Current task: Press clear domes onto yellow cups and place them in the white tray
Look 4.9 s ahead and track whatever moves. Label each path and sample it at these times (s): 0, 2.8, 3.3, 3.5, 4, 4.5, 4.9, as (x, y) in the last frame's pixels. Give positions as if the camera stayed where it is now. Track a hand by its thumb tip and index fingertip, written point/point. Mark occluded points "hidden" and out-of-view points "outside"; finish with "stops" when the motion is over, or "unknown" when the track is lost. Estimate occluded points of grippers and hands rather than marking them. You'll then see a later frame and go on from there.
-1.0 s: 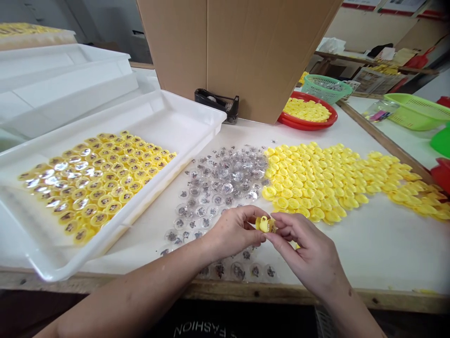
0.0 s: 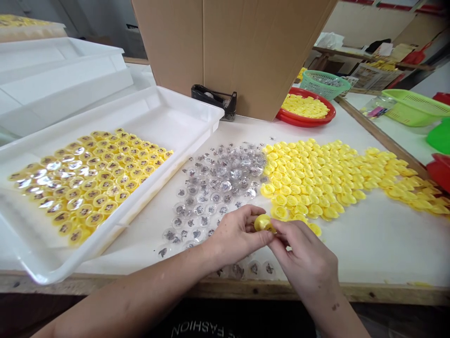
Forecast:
yellow plastic cup: hidden hidden (306, 246) (302, 251) (235, 198) (239, 198) (247, 210)
left hand: (275, 233)/(269, 215) (119, 120)/(119, 127) (170, 138)/(170, 123) (236, 217)/(240, 205) (234, 189)/(238, 191) (234, 193)/(244, 189) (245, 200)/(252, 202)
right hand: (272, 230)/(272, 224) (290, 225)/(294, 214) (307, 253)/(309, 242) (301, 252)/(301, 244) (263, 219)/(251, 212) (264, 216)/(260, 207) (256, 207)/(248, 198)

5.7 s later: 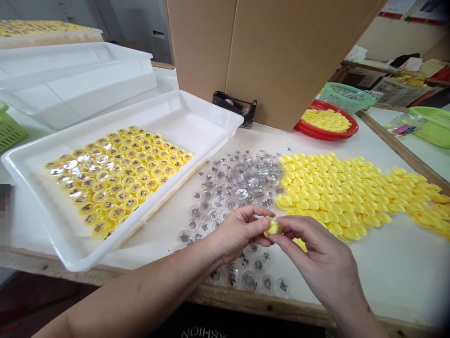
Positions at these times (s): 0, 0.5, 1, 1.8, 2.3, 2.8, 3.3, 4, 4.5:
yellow plastic cup: (271, 227) (274, 229) (273, 229) (269, 227) (194, 133) hidden hidden hidden hidden
clear printed dome: (278, 227) (279, 229) (277, 232) (271, 230) (195, 132) hidden hidden hidden hidden
yellow plastic cup: (336, 251) (336, 251) (336, 251) (336, 251) (336, 251) (336, 251) (336, 251) (250, 207) (256, 217)
left hand: (276, 220)/(274, 217) (277, 224)/(275, 220) (277, 223)/(278, 219) (275, 238)/(272, 235) (199, 130)/(197, 129) unknown

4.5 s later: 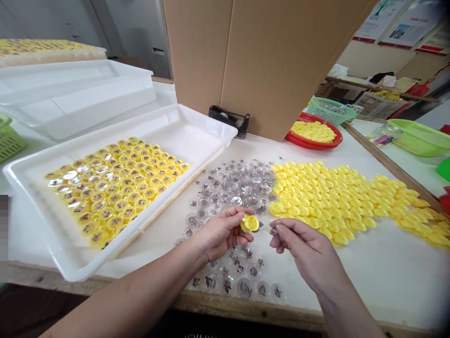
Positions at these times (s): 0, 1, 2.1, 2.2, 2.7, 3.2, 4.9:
yellow plastic cup: (250, 223) (251, 236) (255, 237) (255, 238) (255, 239) (254, 242) (143, 120)
clear printed dome: (274, 231) (258, 236) (261, 240) (261, 238) (262, 242) (260, 244) (144, 118)
left hand: (244, 212)/(251, 213) (257, 224)/(258, 230) (260, 228)/(260, 228) (259, 228)/(261, 228) (260, 228)/(262, 231) (262, 232)/(262, 239) (149, 119)/(144, 118)
right hand: (276, 228)/(269, 227) (264, 243)/(255, 231) (264, 247)/(261, 231) (264, 245)/(265, 228) (262, 249)/(259, 236) (262, 247)/(257, 238) unknown

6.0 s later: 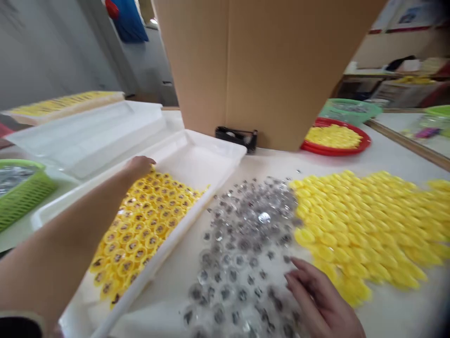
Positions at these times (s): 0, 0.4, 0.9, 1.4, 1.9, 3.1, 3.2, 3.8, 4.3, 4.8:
yellow plastic cup: hidden (330, 276) (330, 276) (317, 291) (314, 311) (305, 299) (305, 295) (303, 295) (305, 299) (306, 301)
clear printed dome: hidden hidden (329, 322) outside (322, 307) (316, 303) (315, 299) (313, 303) (313, 307) (314, 306)
left hand: (158, 167)/(157, 165) (191, 167)/(195, 161) (319, 277)/(328, 265) (316, 298)/(318, 289) outside/(318, 311) (304, 309)/(311, 290) (305, 306)/(312, 293) (299, 299)/(306, 286) (296, 301)/(307, 290) (311, 317)/(312, 306)

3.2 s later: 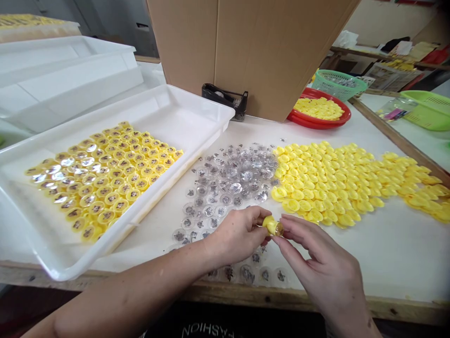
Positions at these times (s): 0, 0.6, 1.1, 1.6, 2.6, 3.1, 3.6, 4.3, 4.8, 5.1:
yellow plastic cup: (271, 225) (270, 225) (270, 228) (271, 229) (223, 153) (200, 117) (184, 145) stops
clear printed dome: (278, 228) (276, 230) (275, 233) (276, 232) (225, 154) (201, 117) (184, 143) stops
yellow plastic cup: (301, 231) (301, 231) (301, 231) (301, 231) (301, 231) (301, 231) (301, 231) (301, 231) (300, 232) (288, 229)
clear printed dome: hidden hidden hidden hidden hidden hidden hidden hidden (327, 274) (314, 252)

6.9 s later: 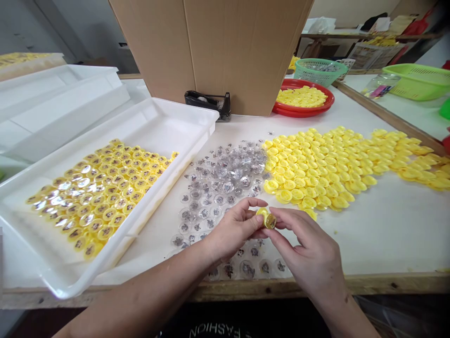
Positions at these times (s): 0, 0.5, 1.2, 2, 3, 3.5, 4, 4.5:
yellow plastic cup: (265, 218) (264, 218) (267, 219) (267, 219) (264, 218) (162, 137) hidden hidden
clear printed dome: (271, 221) (270, 219) (272, 221) (272, 224) (266, 222) (160, 134) hidden hidden
left hand: (272, 216)/(268, 208) (271, 218)/(268, 209) (273, 222)/(270, 210) (271, 221)/(275, 209) (269, 233)/(268, 227) (165, 135)/(162, 132) (167, 150)/(165, 151) (232, 178)/(232, 169)
right hand: (272, 226)/(270, 211) (272, 229)/(272, 215) (273, 228)/(272, 216) (275, 228)/(271, 218) (270, 229)/(269, 221) unknown

